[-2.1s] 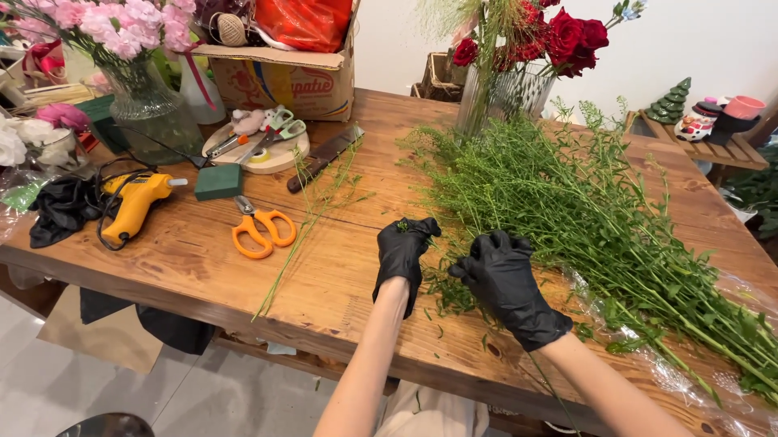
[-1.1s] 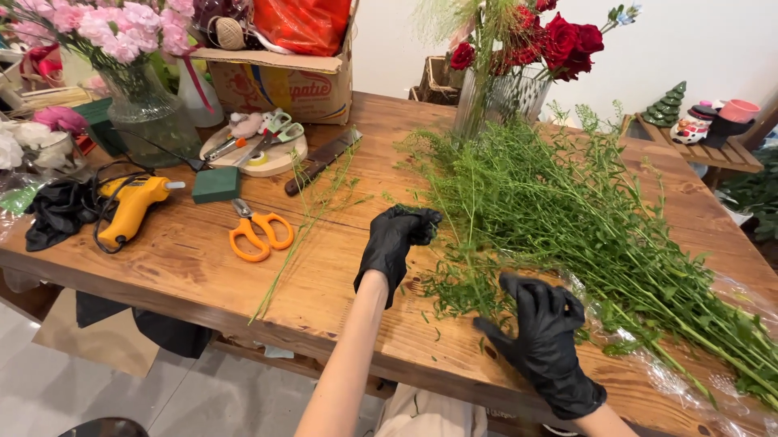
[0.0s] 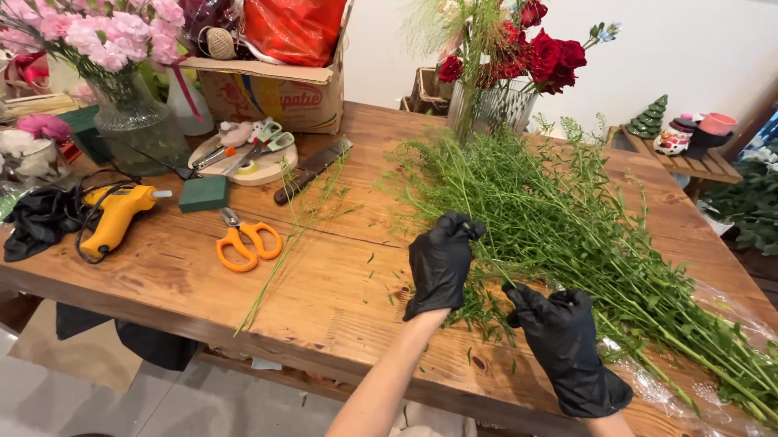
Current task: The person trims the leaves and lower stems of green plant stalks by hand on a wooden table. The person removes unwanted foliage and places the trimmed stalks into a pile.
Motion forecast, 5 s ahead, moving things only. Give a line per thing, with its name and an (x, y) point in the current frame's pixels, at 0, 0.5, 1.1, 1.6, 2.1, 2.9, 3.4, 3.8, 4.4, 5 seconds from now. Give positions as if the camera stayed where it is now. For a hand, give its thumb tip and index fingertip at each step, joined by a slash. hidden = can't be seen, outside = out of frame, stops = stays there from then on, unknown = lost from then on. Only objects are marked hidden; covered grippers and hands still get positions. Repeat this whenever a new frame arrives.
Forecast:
branched green stalk: (484, 252) (499, 258) (489, 264) (489, 266) (497, 257) (490, 263) (495, 263) (491, 262) (482, 261) (486, 268)
left hand: (456, 235)/(473, 225) (448, 243)/(437, 228) (457, 263)/(474, 243) (458, 237)/(466, 249) (492, 270)/(501, 267) (482, 280)/(480, 286) (473, 272)/(478, 266) (476, 284)/(479, 256) (471, 256)/(481, 269) (469, 270)/(479, 241)
right hand: (518, 307)/(509, 291) (531, 285)/(516, 300) (500, 310)/(490, 303) (502, 310)/(493, 303) (500, 304)/(497, 295) (495, 299)/(486, 317) (497, 299)/(482, 312) (503, 297)/(504, 334) (499, 300)/(499, 333) (501, 315)/(487, 313)

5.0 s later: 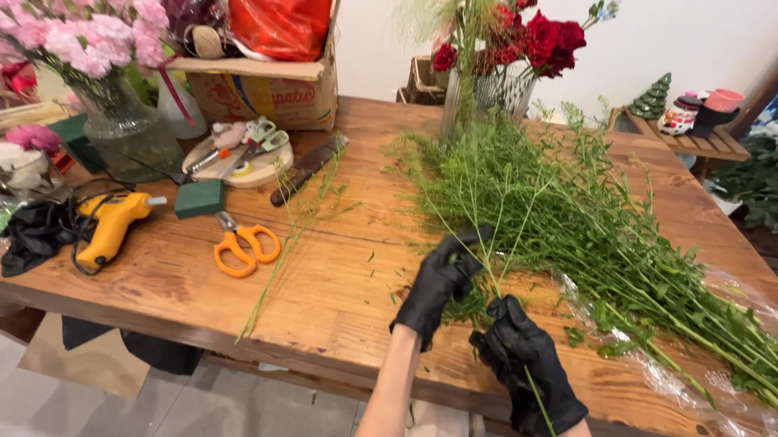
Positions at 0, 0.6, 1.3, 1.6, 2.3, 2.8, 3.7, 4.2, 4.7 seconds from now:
branched green stalk: (487, 262) (481, 257) (493, 246) (504, 244) (507, 248) (513, 249) (498, 264) (514, 262) (508, 267)
left hand: (470, 265)/(479, 234) (476, 264)/(476, 265) (430, 216)/(435, 210) (414, 244)/(432, 221) (395, 230)/(399, 207) (382, 215)/(379, 199) (404, 213)/(410, 189) (421, 280)/(424, 241) (414, 243)/(413, 255)
right hand: (504, 310)/(490, 308) (501, 301)/(475, 314) (526, 325)/(509, 318) (536, 325)/(516, 321) (540, 329)/(520, 328) (547, 331)/(526, 330) (538, 342)/(524, 329) (544, 342)/(534, 321) (550, 337)/(543, 317)

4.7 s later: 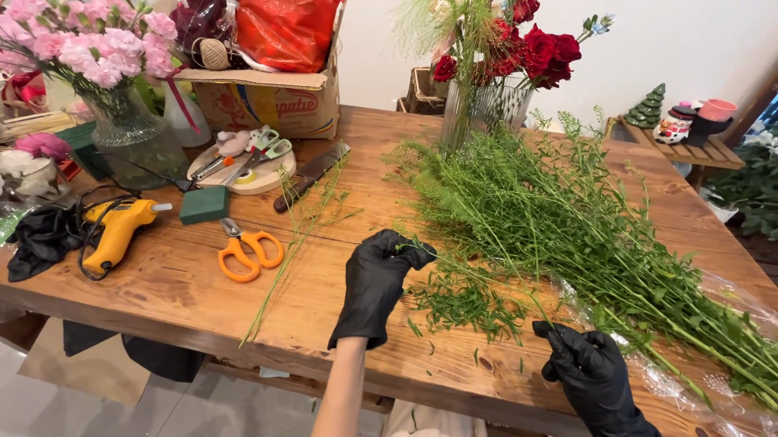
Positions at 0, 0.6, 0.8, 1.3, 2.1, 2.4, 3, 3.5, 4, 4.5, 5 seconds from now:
branched green stalk: (508, 274) (517, 257) (455, 252) (276, 185) (285, 233) stops
large bunch of leafy green stalks: (574, 234) (574, 234) (574, 234) (574, 234) (574, 234) (584, 234) (599, 212) (615, 234) (630, 230) (626, 225) (620, 244)
left hand: (416, 250)/(415, 262) (464, 286)/(461, 264) (466, 274)/(476, 252) (275, 195)/(282, 206) (421, 241)/(409, 230) (374, 268)/(347, 243) (512, 305)/(474, 246) (478, 265)/(462, 240) (459, 269)/(440, 243) stops
right hand: (550, 343)/(543, 323) (547, 314)/(540, 298) (475, 303)/(475, 283) (423, 295)/(386, 309) (535, 293)/(514, 291) (640, 315)/(650, 285) (680, 283)/(702, 263) (687, 313)/(737, 272) (719, 339)/(727, 307) (698, 312)/(702, 313) (717, 296)/(719, 284)

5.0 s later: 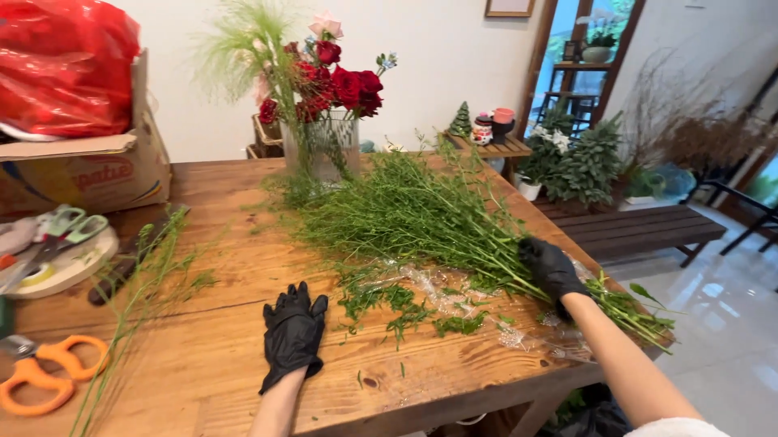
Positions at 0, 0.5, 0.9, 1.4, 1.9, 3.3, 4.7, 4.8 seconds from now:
leafy green stalk: hidden hidden (491, 218) (486, 205) (434, 208) (312, 288) (339, 352) (334, 355)
left hand: (325, 299)/(304, 284) (324, 301)/(302, 285) (325, 302)/(303, 286) (323, 305)/(304, 289) (303, 288)/(294, 271) (234, 293)/(251, 290) (361, 371)/(358, 386) (351, 396)/(344, 410)
right hand: (520, 255)/(520, 246) (517, 257)/(517, 246) (517, 249)/(521, 241) (518, 231)/(521, 231) (492, 233)/(502, 229) (410, 300)/(420, 296) (337, 327)/(327, 310) (338, 331)/(325, 313)

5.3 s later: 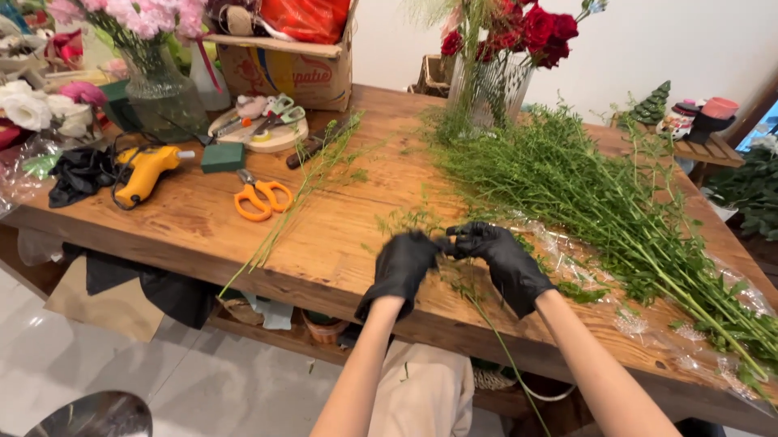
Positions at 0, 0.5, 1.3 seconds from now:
leafy green stalk: (447, 265) (448, 264) (484, 230)
left hand: (451, 260)/(440, 260) (463, 238)/(458, 231) (468, 248)/(470, 253)
right hand: (445, 244)/(449, 230) (458, 233)/(455, 233) (519, 203)/(512, 216)

